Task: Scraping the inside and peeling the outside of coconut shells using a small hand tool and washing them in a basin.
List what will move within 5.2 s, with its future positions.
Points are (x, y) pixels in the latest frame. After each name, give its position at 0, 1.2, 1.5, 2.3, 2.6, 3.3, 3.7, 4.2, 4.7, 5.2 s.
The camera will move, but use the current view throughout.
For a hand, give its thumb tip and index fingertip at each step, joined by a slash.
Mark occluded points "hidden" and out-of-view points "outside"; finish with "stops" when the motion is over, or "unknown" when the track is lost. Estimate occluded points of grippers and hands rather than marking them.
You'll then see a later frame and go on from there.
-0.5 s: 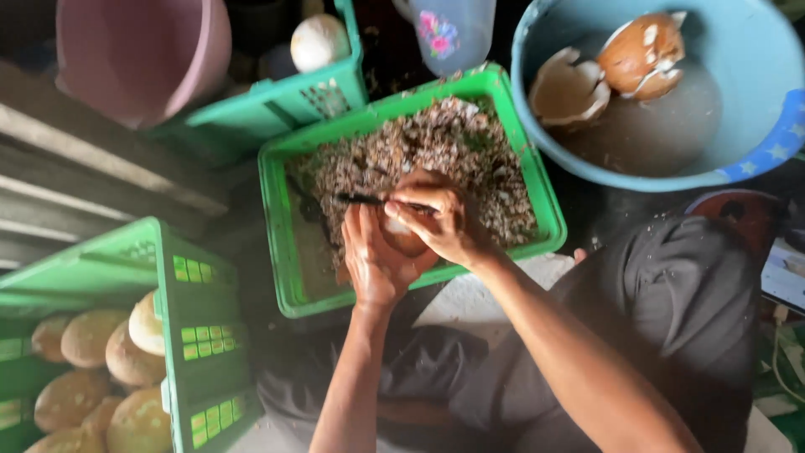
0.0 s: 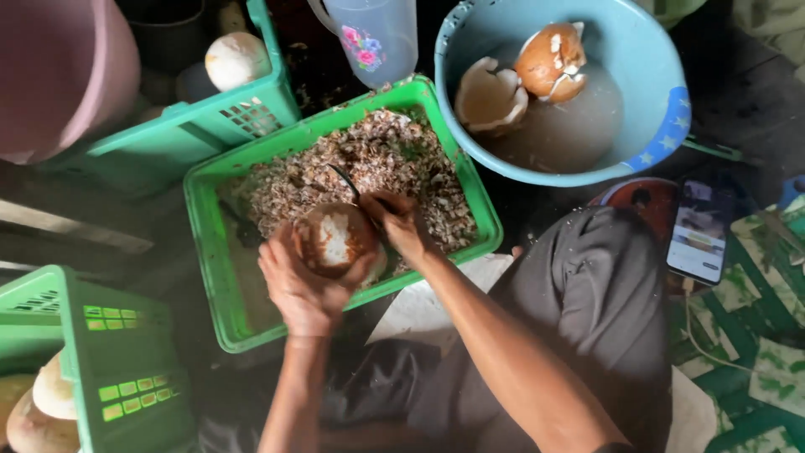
black hand peeler: (353, 191) (310, 200) (317, 203) (351, 202) (347, 190) (338, 197) (353, 206) (298, 201) (306, 196) (304, 195)
left hand: (362, 252)/(294, 211) (376, 259)/(314, 207) (380, 257)/(313, 207) (367, 258)/(309, 215) (361, 268)/(307, 206) (367, 270)/(300, 206) (365, 256)/(297, 208) (372, 254)/(297, 210) stops
right hand: (364, 200)/(359, 197) (325, 213)/(324, 214) (323, 209)/(323, 205) (351, 195)/(352, 196) (356, 194)/(351, 200) (354, 207)/(349, 216) (359, 203)/(354, 205) (310, 208)/(311, 208) (324, 209)/(324, 207) (322, 209)/(321, 209)

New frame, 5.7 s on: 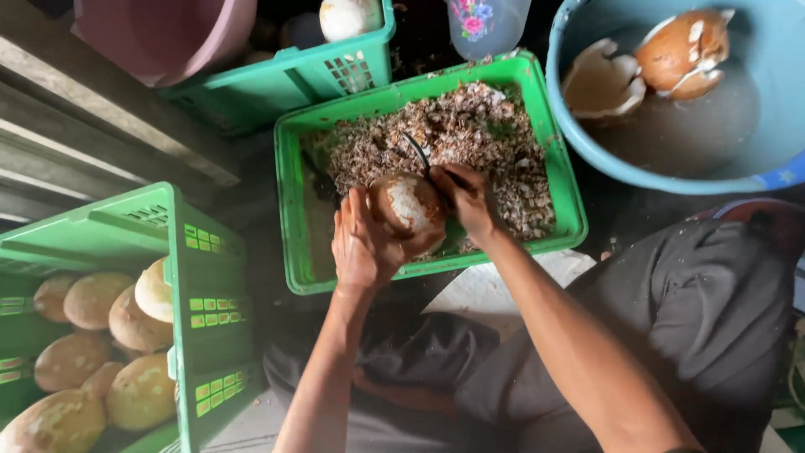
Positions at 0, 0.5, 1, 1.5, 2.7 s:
black hand peeler: (424, 161) (361, 201) (383, 180) (378, 187) (370, 202)
right hand: (429, 169)/(426, 182) (385, 202)/(384, 198) (406, 185)/(405, 183) (401, 193)/(401, 190) (392, 188)/(396, 188)

